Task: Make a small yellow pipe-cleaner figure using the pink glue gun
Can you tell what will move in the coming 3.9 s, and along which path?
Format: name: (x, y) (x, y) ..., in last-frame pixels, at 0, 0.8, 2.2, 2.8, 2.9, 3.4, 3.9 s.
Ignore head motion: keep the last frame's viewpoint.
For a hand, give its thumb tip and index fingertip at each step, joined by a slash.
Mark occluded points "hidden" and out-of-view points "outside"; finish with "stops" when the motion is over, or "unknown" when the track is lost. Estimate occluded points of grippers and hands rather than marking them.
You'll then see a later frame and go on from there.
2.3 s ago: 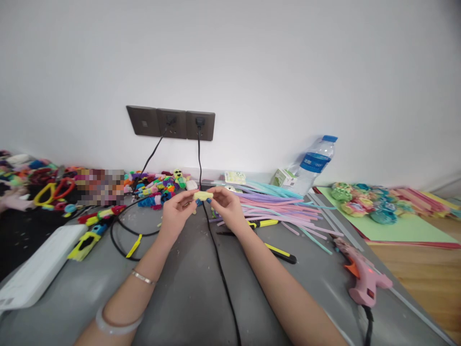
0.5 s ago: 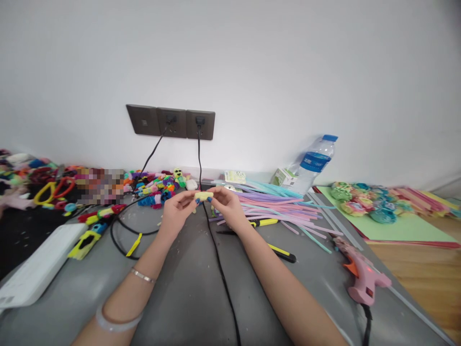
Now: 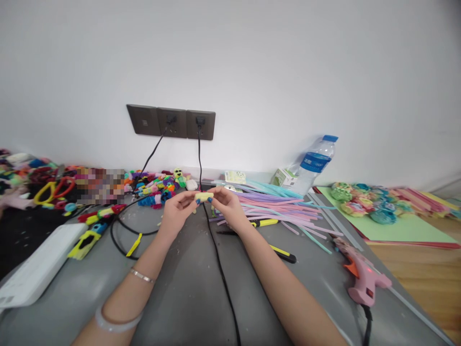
pale yellow pipe-cleaner figure body: (204, 196) (205, 196) (206, 197) (205, 195) (207, 195) (208, 202) (186, 184)
left hand: (202, 201)/(200, 194) (202, 201)/(200, 194) (202, 202)/(200, 196) (202, 201)/(198, 191) (203, 203)/(199, 190) (205, 206)/(202, 195) (182, 189)/(177, 182)
right hand: (208, 198)/(208, 194) (208, 197)/(208, 194) (208, 198)/(209, 195) (211, 193)/(209, 192) (212, 194)/(210, 193) (213, 201)/(207, 194) (226, 184)/(222, 183)

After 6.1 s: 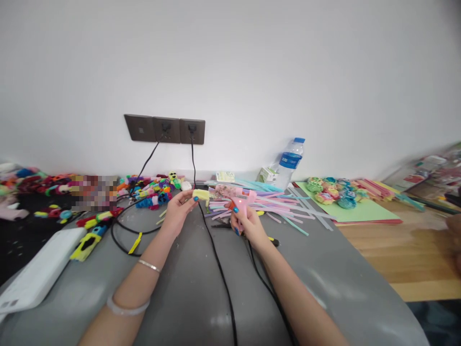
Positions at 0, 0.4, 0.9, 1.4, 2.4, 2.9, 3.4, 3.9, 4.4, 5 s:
pink glue gun: (239, 202) (234, 206) (232, 205) (233, 206) (235, 204) (234, 206) (233, 206) (234, 205) (240, 203) (333, 244)
right hand: (235, 207)/(227, 210) (226, 214)/(226, 222) (224, 214)/(229, 228) (224, 215)/(232, 232) (226, 212)/(232, 227) (226, 214)/(230, 227) (224, 216)/(232, 231) (224, 216)/(233, 230) (233, 210)/(235, 220) (335, 237)/(335, 254)

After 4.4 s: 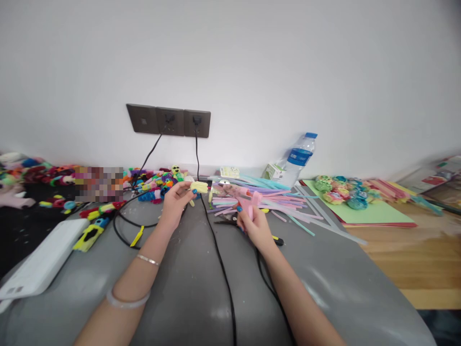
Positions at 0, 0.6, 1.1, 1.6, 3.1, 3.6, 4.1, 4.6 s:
pale yellow pipe-cleaner figure body: (200, 186) (197, 186) (195, 183) (181, 176) (201, 190) stops
pink glue gun: (245, 200) (341, 246) (332, 241) hidden (327, 235) stops
short yellow pipe-cleaner piece: (166, 207) (166, 207) (166, 207) (166, 207) (204, 185) (203, 187) hidden hidden
left hand: (197, 190)/(192, 185) (195, 189)/(191, 184) (191, 186)/(187, 182) (178, 180)/(173, 177) (199, 191)/(196, 186) stops
right hand: (237, 207)/(239, 217) (345, 239)/(343, 256) (336, 236)/(327, 239) unknown

